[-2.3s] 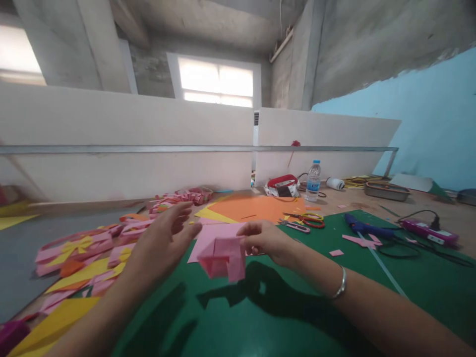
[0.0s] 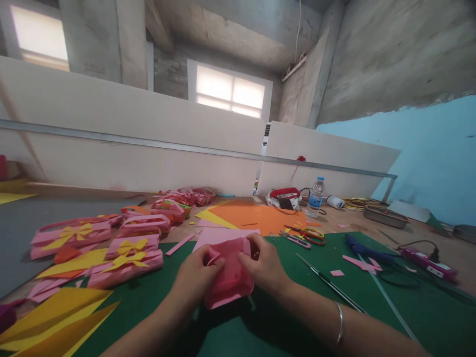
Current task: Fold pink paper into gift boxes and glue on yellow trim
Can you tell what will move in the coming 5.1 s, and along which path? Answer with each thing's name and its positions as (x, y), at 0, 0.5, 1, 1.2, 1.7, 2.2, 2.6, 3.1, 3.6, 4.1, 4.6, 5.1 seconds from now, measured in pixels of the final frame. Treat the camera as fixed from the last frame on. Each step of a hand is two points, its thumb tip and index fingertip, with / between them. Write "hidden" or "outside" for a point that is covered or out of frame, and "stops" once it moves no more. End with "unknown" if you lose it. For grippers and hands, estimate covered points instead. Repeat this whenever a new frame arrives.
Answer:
folded pink paper box: (229, 273) (222, 282) (224, 280) (222, 278) (219, 275) (220, 278) (220, 283) (225, 282) (225, 272) (230, 290) stops
left hand: (224, 257)/(218, 264) (225, 255)/(222, 252) unknown
right hand: (245, 255)/(241, 249) (242, 263)/(233, 263) (240, 263)/(238, 264) (235, 271)/(233, 255) (234, 261)/(232, 266) (234, 260)/(232, 270) (234, 263)/(231, 266) (235, 263)/(233, 270) (240, 259)/(237, 262) (243, 258)/(239, 258) (251, 257)/(239, 256) (252, 259)/(240, 260)

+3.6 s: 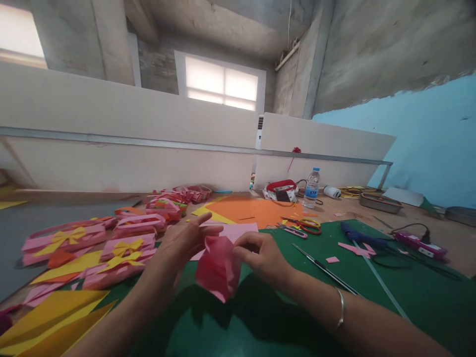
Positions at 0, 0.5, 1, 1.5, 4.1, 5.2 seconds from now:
folded pink paper box: (219, 266) (225, 283) (229, 283) (227, 283) (234, 274) (235, 271)
right hand: (234, 252)/(231, 255) (237, 251)/(233, 251) (245, 250)/(233, 250) (247, 251)/(234, 254) (239, 247)/(228, 235) (233, 243)/(239, 252)

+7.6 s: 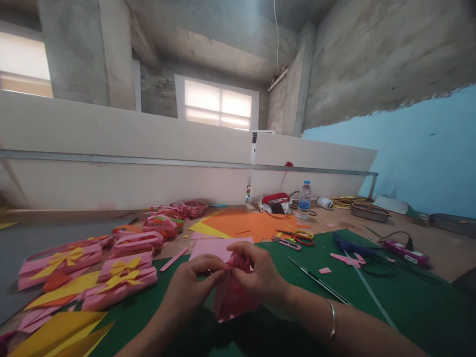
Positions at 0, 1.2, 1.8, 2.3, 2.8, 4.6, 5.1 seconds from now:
folded pink paper box: (234, 292) (233, 283) (231, 284) (232, 286) (235, 281) hidden (213, 298)
right hand: (234, 272)/(226, 251) (235, 267)/(226, 258) (230, 264)/(233, 268) (234, 265)/(228, 245) (246, 243)/(232, 236) (258, 251)/(256, 244) unknown

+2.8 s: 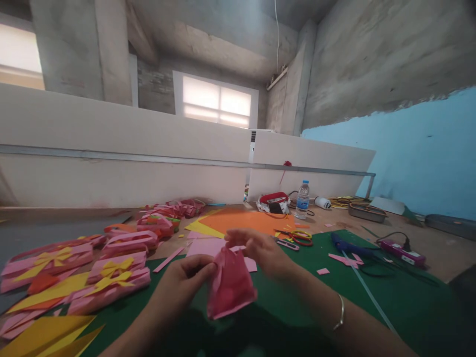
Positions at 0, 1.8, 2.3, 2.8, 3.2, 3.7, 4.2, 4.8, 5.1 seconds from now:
folded pink paper box: (231, 284) hidden (208, 300) (208, 296) (200, 298) (194, 302) (195, 302) (194, 302) (196, 299)
blue hot glue gun: (350, 247) (350, 247) (350, 247) (353, 222) (277, 206) (234, 282) (230, 280) (231, 282) (237, 283)
right hand: (243, 244)/(228, 236) (256, 252)/(254, 245) unknown

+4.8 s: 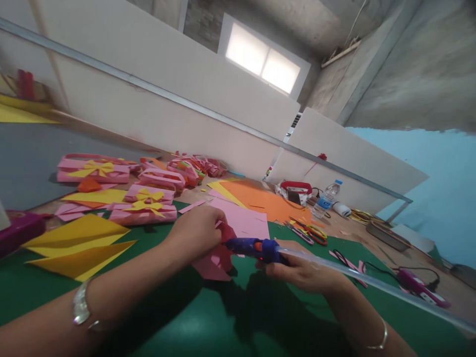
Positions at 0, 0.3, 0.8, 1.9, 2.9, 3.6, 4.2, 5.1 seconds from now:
folded pink paper box: (215, 253) (217, 250) (219, 262) (215, 254) (218, 226) (216, 223) (226, 228) (222, 225)
blue hot glue gun: (257, 250) (261, 253) (258, 247) (266, 256) (287, 227) (286, 232) (262, 245) (256, 245)
left hand: (216, 229)/(225, 233) (216, 225)/(224, 227) (215, 242)/(228, 246) (214, 231)/(225, 232) (215, 219)/(225, 204) (215, 215)/(224, 198) (216, 219)/(231, 204) (211, 219)/(230, 199)
right hand: (264, 270)/(262, 272) (268, 272)/(271, 275) (267, 266)/(267, 273) (274, 275)/(273, 280) (307, 243)/(293, 260) (301, 246)/(295, 259) (274, 268)/(277, 270) (264, 265)/(267, 265)

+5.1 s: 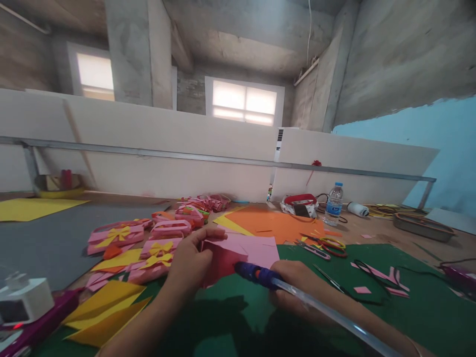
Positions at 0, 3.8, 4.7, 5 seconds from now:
folded pink paper box: (222, 263) (241, 261) (242, 242) (226, 233)
blue hot glue gun: (259, 276) (291, 243) (299, 242) (284, 256)
right hand: (269, 296)/(275, 295) (262, 267)/(268, 261) (273, 256)/(276, 251) (275, 277)/(282, 266)

